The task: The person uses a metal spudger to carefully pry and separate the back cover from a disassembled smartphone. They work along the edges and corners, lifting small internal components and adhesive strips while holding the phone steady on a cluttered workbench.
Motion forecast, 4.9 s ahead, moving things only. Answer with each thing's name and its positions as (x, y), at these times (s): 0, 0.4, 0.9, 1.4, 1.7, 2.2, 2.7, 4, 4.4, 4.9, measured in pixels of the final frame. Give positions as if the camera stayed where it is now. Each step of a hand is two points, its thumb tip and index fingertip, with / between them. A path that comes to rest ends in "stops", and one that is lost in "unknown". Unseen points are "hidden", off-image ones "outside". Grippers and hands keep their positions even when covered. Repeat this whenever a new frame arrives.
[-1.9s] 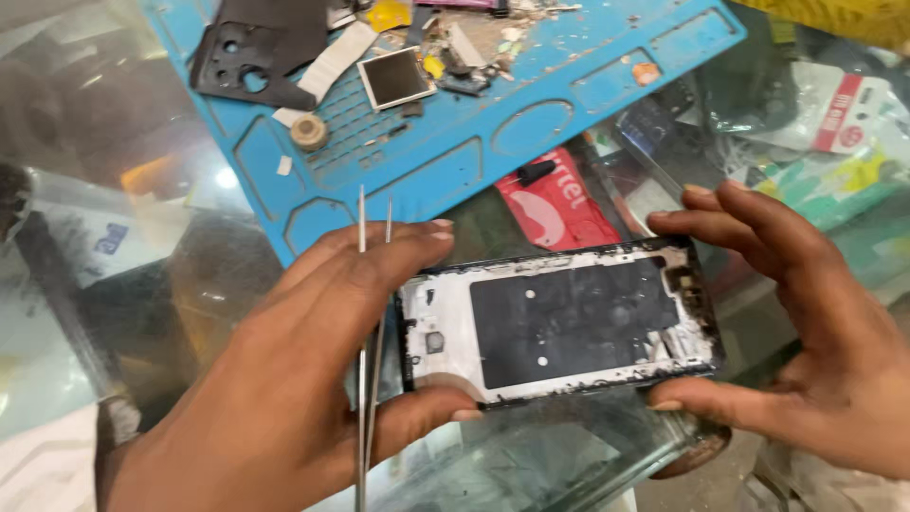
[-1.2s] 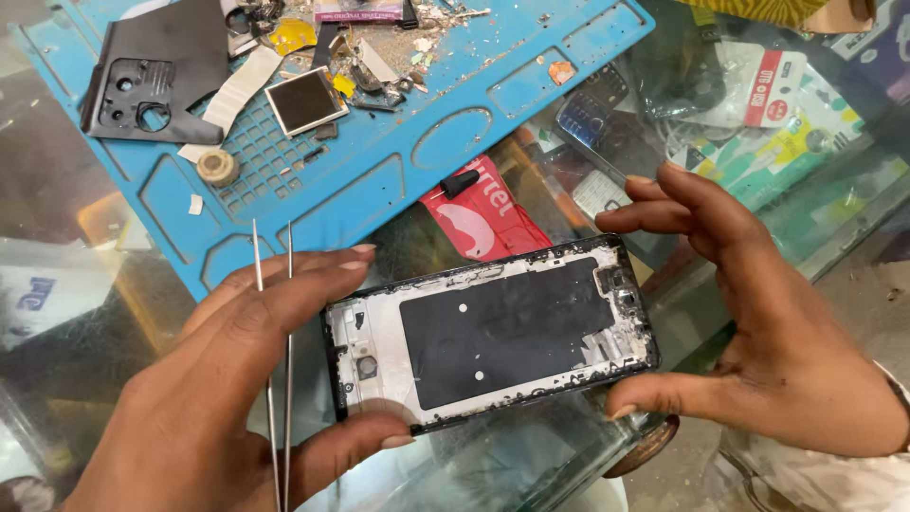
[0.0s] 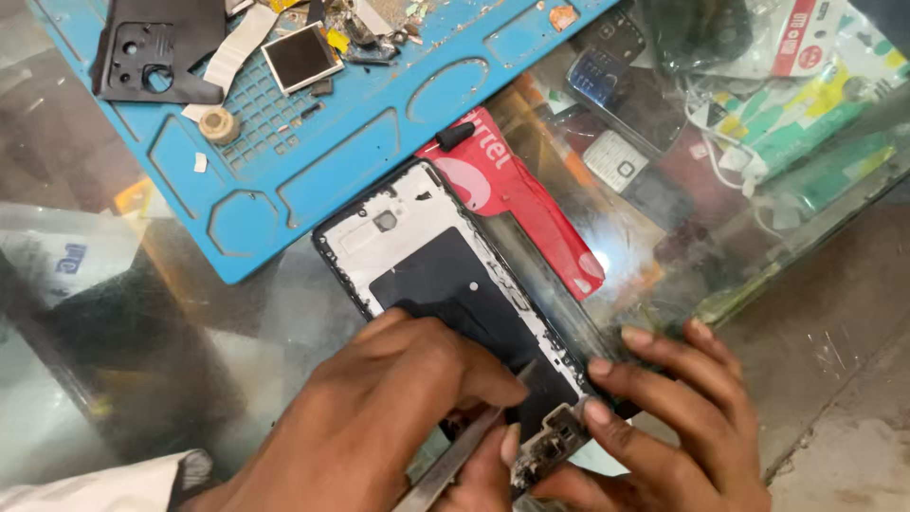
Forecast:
disassembled smartphone frame: (455, 316) (472, 268) (462, 252) stops
metal tweezers: (458, 452) (423, 414) (472, 385) (467, 389) (468, 391) (464, 391) (447, 384) (459, 378) stops
left hand: (483, 445)/(480, 400) (476, 411)/(484, 366) (493, 395)/(484, 372) (481, 388)/(447, 379) (494, 401)/(453, 379) (486, 407)/(459, 386) (467, 396)/(442, 377) (483, 376)/(457, 365) (484, 390)/(456, 366) (483, 391)/(455, 368)
right hand: (538, 473)/(600, 416) (568, 409)/(588, 386) (555, 431)/(583, 367) (543, 435)/(570, 394) (541, 448)/(567, 395) (539, 445)/(571, 404) (537, 442)/(577, 404) (546, 441)/(577, 398) (547, 440)/(578, 398) (545, 441)/(580, 410)

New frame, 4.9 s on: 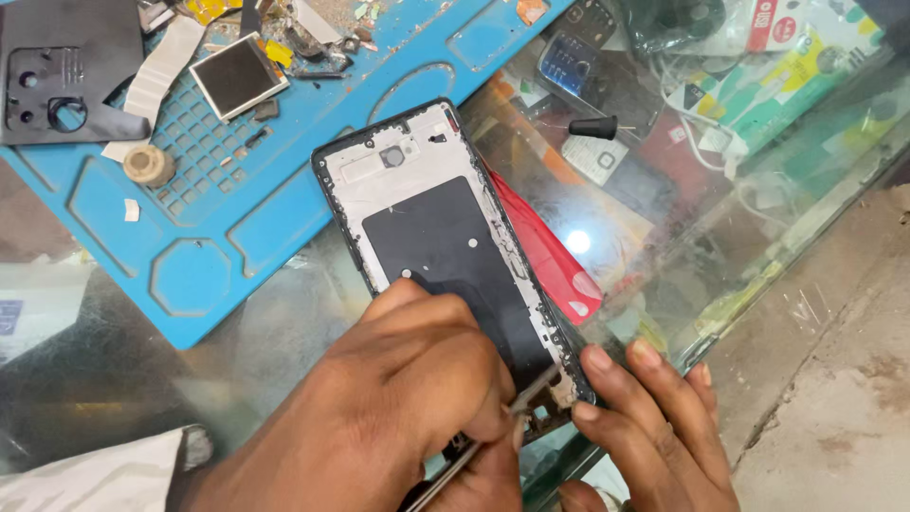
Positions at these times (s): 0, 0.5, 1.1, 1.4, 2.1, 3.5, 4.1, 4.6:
disassembled smartphone frame: (449, 270) (449, 274) (455, 286) (460, 304) (457, 314) (440, 276) (449, 265) (446, 267)
metal tweezers: (473, 448) (475, 454) (304, 384) (284, 397) (247, 379) outside (510, 445) (502, 456)
left hand: (501, 450)/(471, 440) (498, 463)/(463, 444) (395, 317)/(427, 303) (369, 330)/(433, 327) (313, 296)/(419, 323) (495, 470)/(476, 429) (536, 441)/(505, 441) (527, 454)/(491, 460)
right hand: (559, 465)/(592, 426) (552, 469)/(582, 407) (573, 445)/(603, 393) (585, 436)/(621, 397) (585, 422)/(592, 376) (564, 458)/(558, 422) (559, 446)/(559, 439) (562, 470)/(556, 434)

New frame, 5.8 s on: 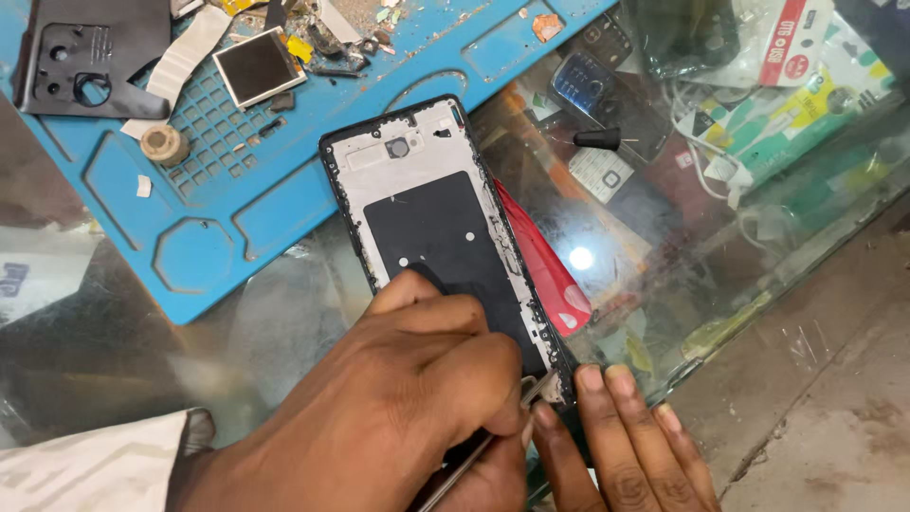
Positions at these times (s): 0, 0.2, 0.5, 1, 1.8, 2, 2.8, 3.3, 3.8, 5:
left hand: (515, 450)/(478, 444) (513, 442)/(474, 439) (511, 458)/(472, 442) (502, 451)/(472, 437) (513, 482)/(476, 464) (521, 480)/(475, 459) (510, 465)/(477, 449) (511, 441)/(469, 443) (511, 441)/(480, 441) (502, 441)/(463, 440)

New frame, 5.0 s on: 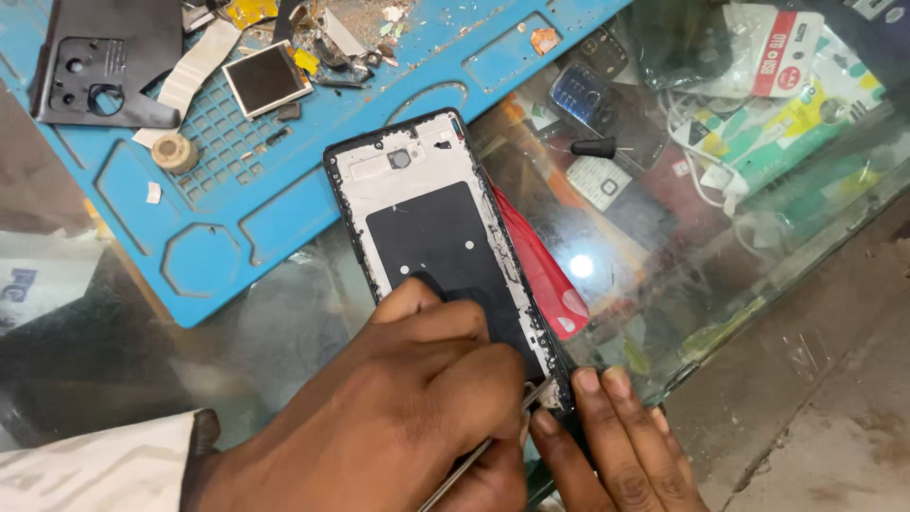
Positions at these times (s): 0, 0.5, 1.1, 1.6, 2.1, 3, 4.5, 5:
metal tweezers: (479, 451) (474, 454) (463, 454) (466, 486) (463, 486) (457, 486) hidden (484, 465)
left hand: (502, 444)/(465, 442) (503, 459)/(466, 440) (510, 442)/(476, 421) (511, 479)/(469, 458) (518, 464)/(471, 451) (513, 451)/(480, 431) (542, 441)/(511, 423) (525, 443)/(496, 441)
right hand: (552, 456)/(546, 418) (563, 448)/(550, 408) (567, 444)/(554, 404) (555, 465)/(552, 426) (550, 459)/(554, 426) (561, 448)/(556, 416) (566, 441)/(567, 428) (567, 438)/(565, 422)

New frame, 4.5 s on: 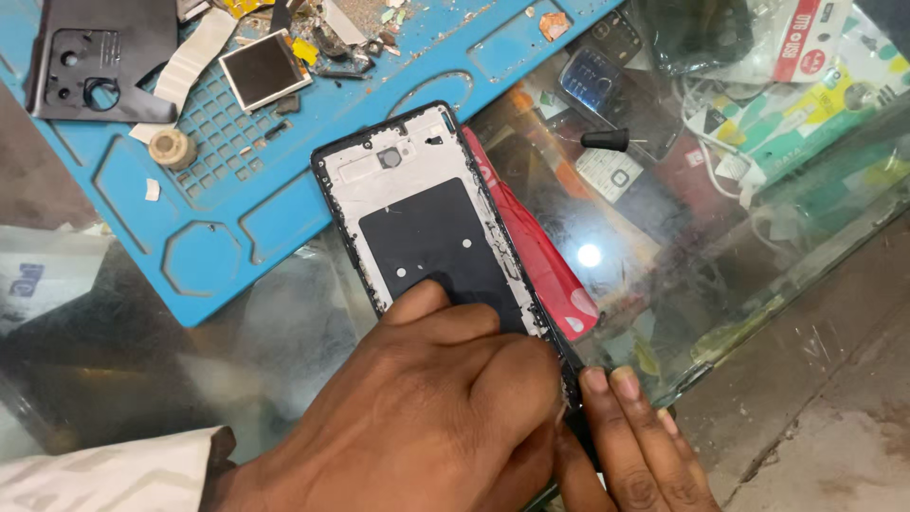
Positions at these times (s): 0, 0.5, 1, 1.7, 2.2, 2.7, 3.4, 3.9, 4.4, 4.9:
disassembled smartphone frame: (444, 269) (442, 266) (443, 270) (452, 270) (458, 265) (454, 264) (454, 266) (455, 263) (457, 264) (461, 285)
metal tweezers: hidden (483, 468) (480, 486) (476, 462) (497, 448) (489, 436) (494, 437) (477, 452) (487, 430) (563, 452)
left hand: (543, 444)/(512, 425) (526, 445)/(496, 445) (537, 462)/(505, 452) (522, 456)/(517, 429) (522, 457)/(485, 432) (521, 433)/(495, 420) (515, 441)/(490, 418) (509, 452)/(480, 426) (520, 426)/(504, 407) (533, 489)/(504, 471)
right hand: (569, 439)/(570, 426) (570, 436)/(568, 421) (565, 438)/(566, 424) (565, 464)/(558, 410) (574, 462)/(558, 419) (574, 459)/(557, 416) (571, 461)/(553, 421) (574, 463)/(556, 418) (572, 466)/(556, 422) (584, 443)/(592, 413)

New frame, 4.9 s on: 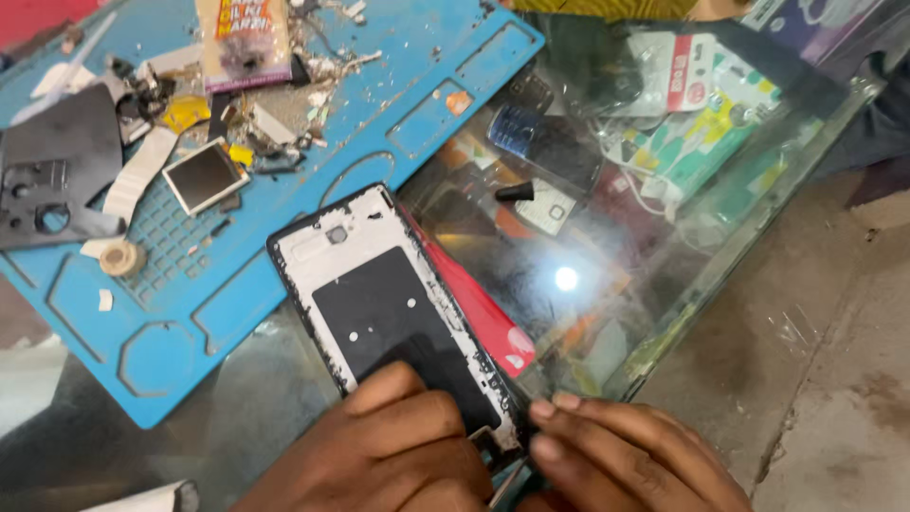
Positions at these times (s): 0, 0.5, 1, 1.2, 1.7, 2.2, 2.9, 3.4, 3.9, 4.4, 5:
disassembled smartphone frame: (398, 338) (375, 340) (350, 325) (351, 342) (367, 406) (375, 424) (363, 387) (375, 381) (371, 438) (375, 451) (381, 456)
metal tweezers: (505, 486) hidden hidden hidden (414, 440) (471, 443) (457, 424) (445, 408) (393, 486) (421, 500) (435, 484)
left hand: outside (441, 459)/(434, 444) (413, 446)/(417, 425) (411, 445)/(417, 421) (443, 476)/(454, 445) (456, 501)/(478, 458) unknown
right hand: (538, 470)/(537, 441) (573, 420)/(599, 425) (637, 414)/(644, 399) (605, 485)/(605, 475) (602, 478)/(603, 465) (610, 506)/(597, 474) (487, 437)/(466, 422) (523, 449)/(514, 437) (514, 502)/(531, 465) (515, 494)/(540, 477) (524, 496)/(539, 474)

